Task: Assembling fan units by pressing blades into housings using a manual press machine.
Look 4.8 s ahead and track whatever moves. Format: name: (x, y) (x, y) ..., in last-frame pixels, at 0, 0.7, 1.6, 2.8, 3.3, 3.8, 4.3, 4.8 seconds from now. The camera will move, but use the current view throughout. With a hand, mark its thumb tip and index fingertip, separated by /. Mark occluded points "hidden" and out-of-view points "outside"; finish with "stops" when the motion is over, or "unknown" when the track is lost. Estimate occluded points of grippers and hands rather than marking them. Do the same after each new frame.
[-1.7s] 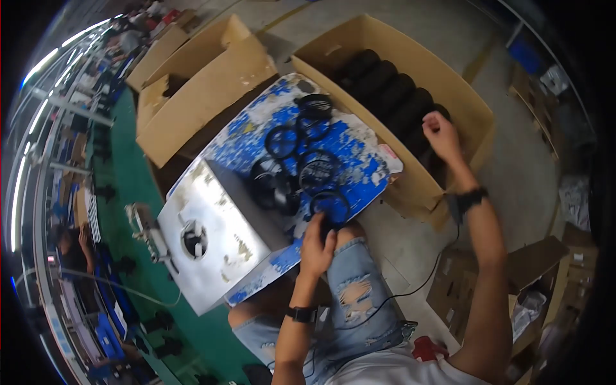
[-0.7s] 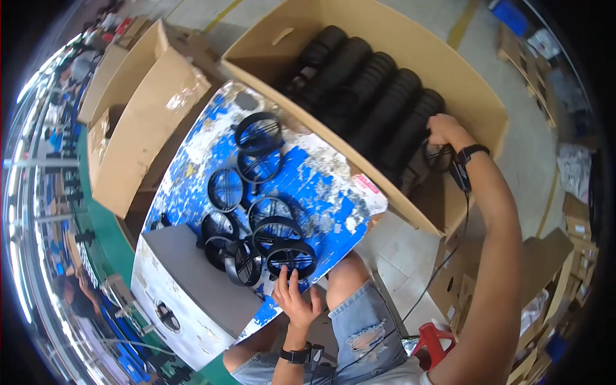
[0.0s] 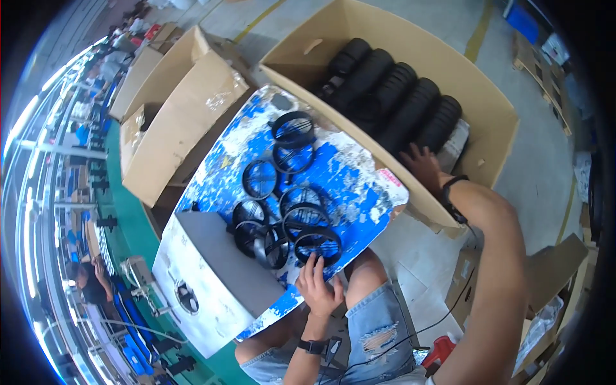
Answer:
bunch of black round fan housings: (408, 162) hidden hidden (365, 145) (335, 159) (302, 165) (281, 186) (312, 192)
left hand: (336, 277)/(319, 259) (346, 275)/(330, 255) (357, 268)/(342, 245) (349, 268)/(332, 247) (347, 270)/(332, 249) (328, 269)/(306, 253) (328, 268)/(301, 253) (338, 270)/(307, 259)
right hand: (412, 172)/(402, 154) (424, 159)/(418, 149) (445, 142)/(447, 138) (372, 136)/(363, 125) (343, 150)/(336, 125) (304, 155)/(304, 128) (288, 188)/(278, 163) (451, 133)/(449, 127)

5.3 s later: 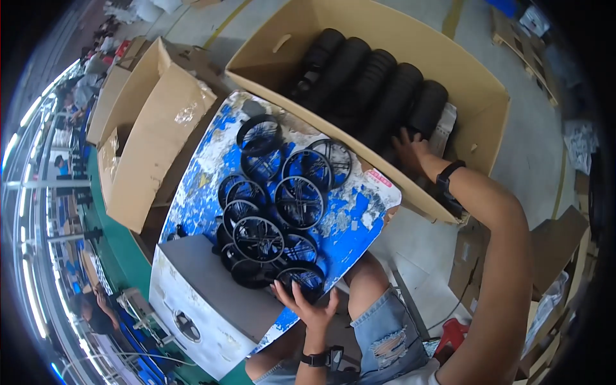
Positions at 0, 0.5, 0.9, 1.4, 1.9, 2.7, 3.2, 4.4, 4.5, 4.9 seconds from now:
stack of black round fan housings: (397, 154) (402, 174) (418, 171) (427, 163) (408, 156) (418, 154) (398, 153) (424, 140) (414, 140) (411, 145)
left hand: (335, 290)/(293, 283) (329, 288)/(295, 279) (327, 289)/(298, 279) (331, 290)/(305, 278) (330, 289)/(306, 277) (330, 290)/(306, 276) (330, 291)/(307, 278) (333, 289)/(311, 274) stops
right hand: (408, 163)/(401, 138) (400, 178)/(401, 171) (429, 164)/(426, 159) (435, 155)/(434, 151) (415, 167)/(404, 153) (427, 165)/(411, 156) (403, 173)/(403, 169) (437, 148)/(437, 145) (436, 144)/(434, 139) (421, 149)/(415, 132)

